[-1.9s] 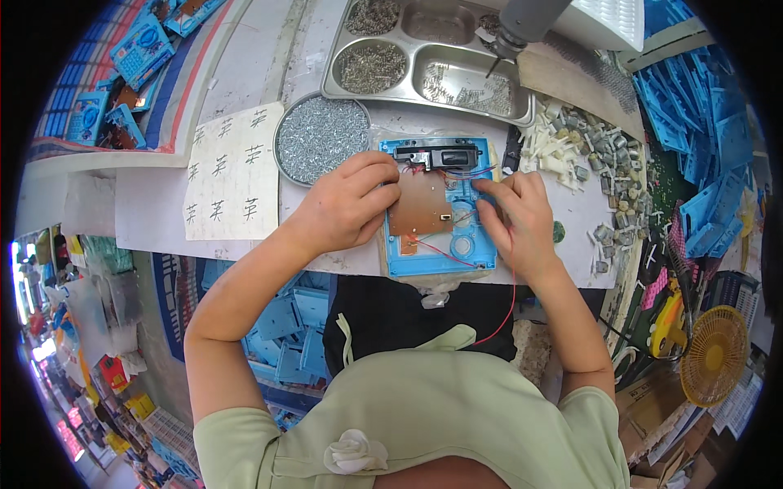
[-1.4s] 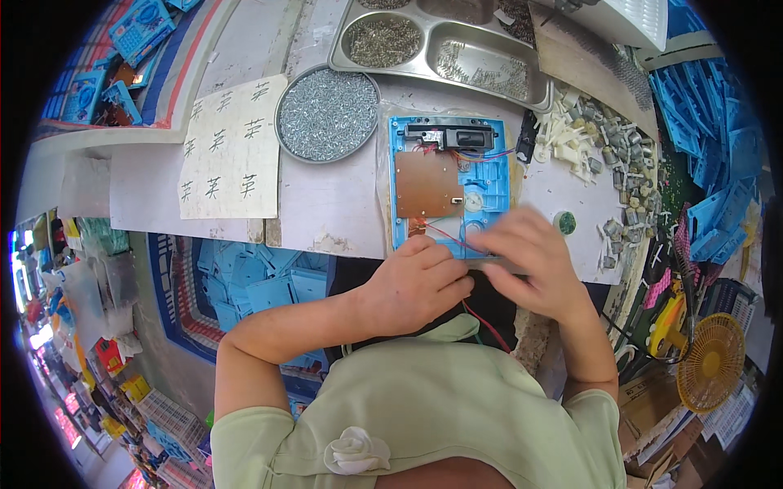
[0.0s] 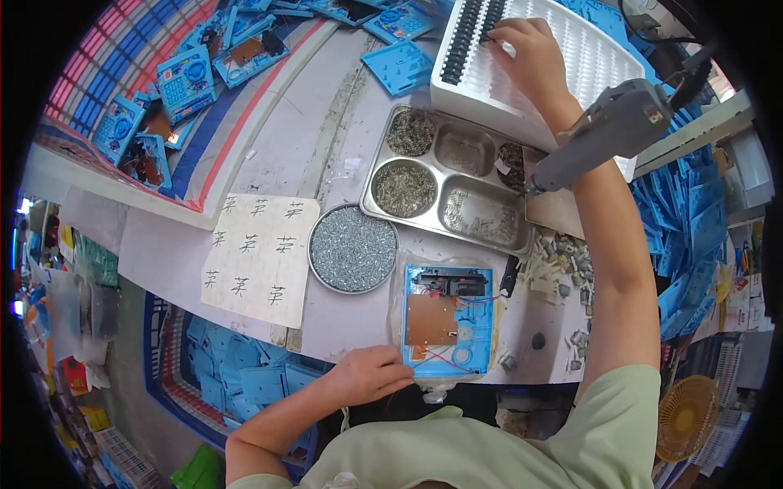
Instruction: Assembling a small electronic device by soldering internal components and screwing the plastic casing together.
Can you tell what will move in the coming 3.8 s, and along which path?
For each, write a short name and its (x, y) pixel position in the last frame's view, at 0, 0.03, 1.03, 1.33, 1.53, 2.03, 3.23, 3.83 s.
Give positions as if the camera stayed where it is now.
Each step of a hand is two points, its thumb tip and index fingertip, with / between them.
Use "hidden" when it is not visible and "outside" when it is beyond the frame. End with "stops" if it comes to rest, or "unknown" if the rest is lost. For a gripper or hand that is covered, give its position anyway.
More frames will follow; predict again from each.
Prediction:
small round black speaker: (488, 39) (488, 37) (464, 351) stops
white plastic button with stem: hidden hidden hidden hidden hidden (537, 285) (481, 379) (531, 366)
left hand: (407, 384)/(410, 375) (407, 385)/(410, 375) (403, 380)/(407, 369) (402, 379)/(406, 369) (403, 379)/(406, 369) (427, 321)/(425, 307) (462, 379)/(469, 377) (473, 342)/(468, 339)
right hand: (495, 39)/(494, 31) (495, 37)/(495, 30) (468, 356)/(466, 348) (467, 363)/(465, 352) (469, 364)/(464, 353) (545, 294)/(551, 282) (488, 388)/(486, 371) (534, 376)/(528, 353)

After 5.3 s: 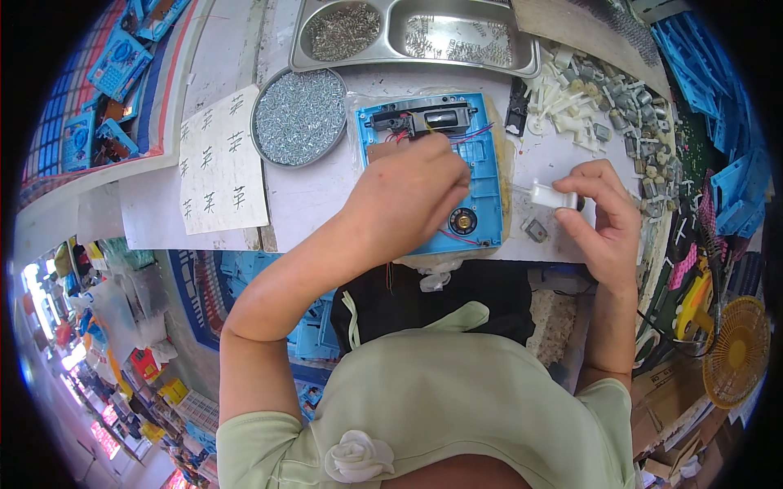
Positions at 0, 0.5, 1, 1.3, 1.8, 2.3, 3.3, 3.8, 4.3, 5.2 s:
white plastic button with stem: (551, 197) (475, 189) (475, 193) (477, 190) (470, 190) (470, 190) (470, 190) (470, 190) (470, 190) hidden
left hand: (455, 192)/(453, 185) (442, 181)/(443, 174) (449, 192)/(449, 182) (445, 205)/(447, 188) (421, 209)/(419, 199) (425, 218)/(421, 203) (437, 219)/(449, 204) (421, 218)/(439, 201) (414, 222)/(431, 207) (419, 219)/(420, 206)
right hand: (553, 215)/(556, 187) (496, 203)/(486, 179) (485, 205)/(477, 183) (490, 205)/(485, 183) (478, 210)/(477, 196) (467, 209)/(473, 203) (456, 225)/(465, 216) (467, 224)/(471, 215) (471, 223)/(475, 212) (456, 212)/(458, 201)

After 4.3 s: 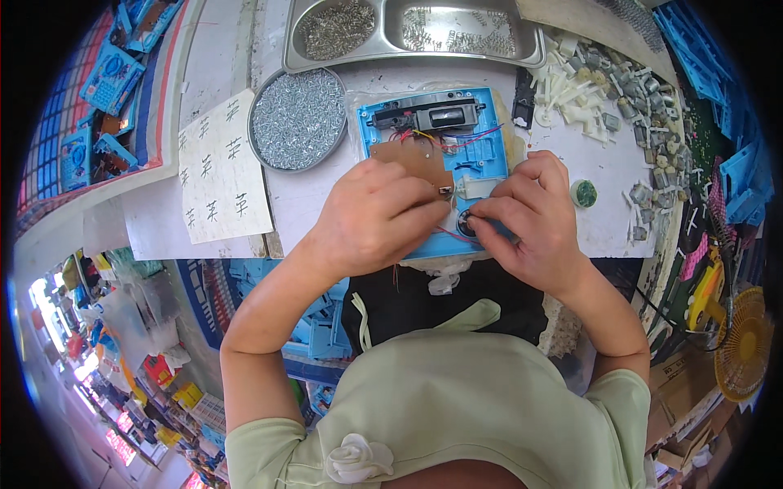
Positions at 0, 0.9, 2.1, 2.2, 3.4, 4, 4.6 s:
left hand: (422, 223)/(439, 207) (427, 219)/(428, 206) (434, 216)/(432, 201) (435, 215)/(432, 199) (426, 222)/(416, 210) (433, 218)/(429, 207) (431, 213)/(427, 206)
right hand: (480, 222)/(485, 211) (465, 211)/(466, 200) (462, 209)/(472, 201) (463, 209)/(472, 201) (464, 205)/(446, 193) stops

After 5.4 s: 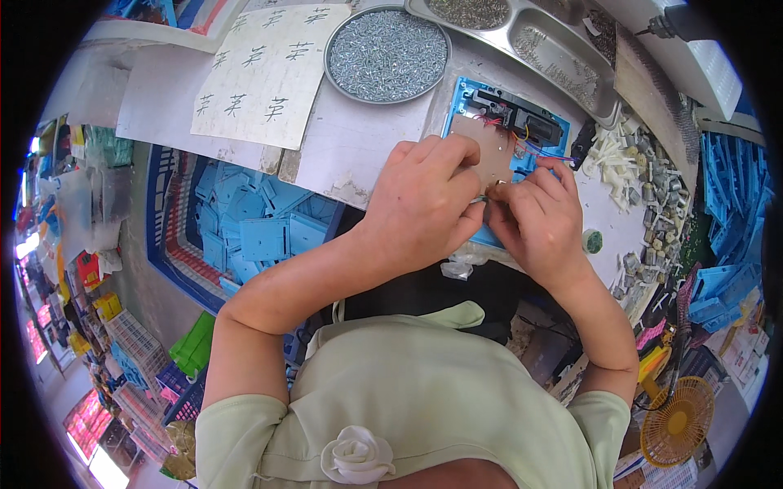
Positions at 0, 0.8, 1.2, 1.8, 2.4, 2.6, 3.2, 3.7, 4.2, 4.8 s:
left hand: (470, 205)/(469, 193) (471, 202)/(477, 190) (472, 203)/(478, 190) (476, 201)/(481, 188) (464, 212)/(471, 199) (467, 205)/(475, 185) (470, 201)/(475, 188) (468, 208)/(474, 199) (471, 197)/(473, 185) (490, 194)/(494, 189)
right hand: (496, 206)/(498, 193) (494, 207)/(500, 193) (505, 218)/(497, 195) (513, 225)/(501, 195) (506, 225)/(494, 189) (509, 226)/(496, 189) (508, 228)/(495, 192) (508, 228)/(494, 195) (508, 229)/(493, 196) (525, 221)/(522, 199)

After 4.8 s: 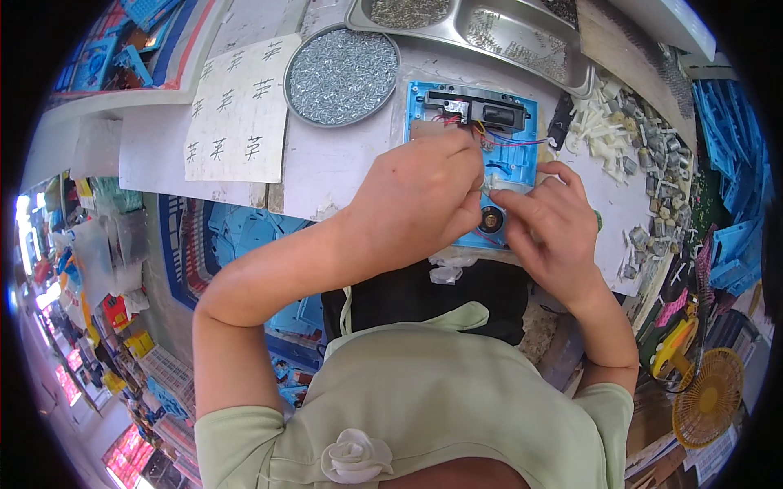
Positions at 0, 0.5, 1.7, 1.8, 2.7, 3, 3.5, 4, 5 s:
white plastic button with stem: hidden hidden (634, 155) (635, 152) (625, 226) (599, 260) (599, 190) (595, 175) (595, 175)
gray plastic button with stem: hidden hidden hidden hidden hidden hidden hidden (626, 162) (642, 208)
left hand: (465, 194)/(466, 188) (462, 206)/(494, 194) (463, 164)/(478, 155) (450, 165)/(466, 154) (526, 35)/(529, 31) (531, 156)/(539, 147) (496, 216)/(519, 209) (564, 196)/(570, 190) (642, 206)/(651, 200)
right hand: (509, 215)/(499, 193) (595, 223)/(598, 208) (638, 165)/(638, 153) (636, 161)/(635, 149) (627, 241)/(631, 218) (594, 272)/(612, 242) (606, 210)/(616, 189) (633, 177)/(637, 163) (654, 219)/(650, 188)

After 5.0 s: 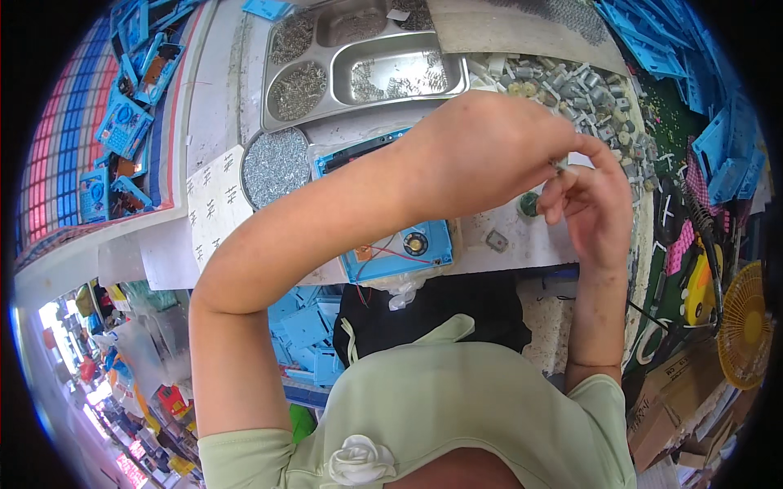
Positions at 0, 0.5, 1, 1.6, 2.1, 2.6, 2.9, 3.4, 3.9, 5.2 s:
gray plastic button with stem: (558, 167) (572, 202) (580, 222) (541, 200) (497, 240) (457, 253) (450, 258) (436, 270) (501, 201) (407, 182)
left hand: (544, 168)/(548, 156) (545, 43)/(535, 36) (567, 27)/(556, 20) (471, 223)/(477, 207) (447, 277)/(443, 250) (441, 278)/(432, 245) (433, 272)/(427, 263) (427, 278)/(415, 267) (415, 190)/(407, 170) (372, 207)/(360, 201)
right hand: (574, 172)/(562, 143) (580, 218)/(567, 174) (583, 235)/(577, 195) (543, 216)/(534, 187) (497, 258)/(489, 210) (457, 275)/(446, 232) (459, 272)/(446, 240) (450, 280)/(435, 267) (499, 216)/(499, 191) (416, 189)/(394, 162)

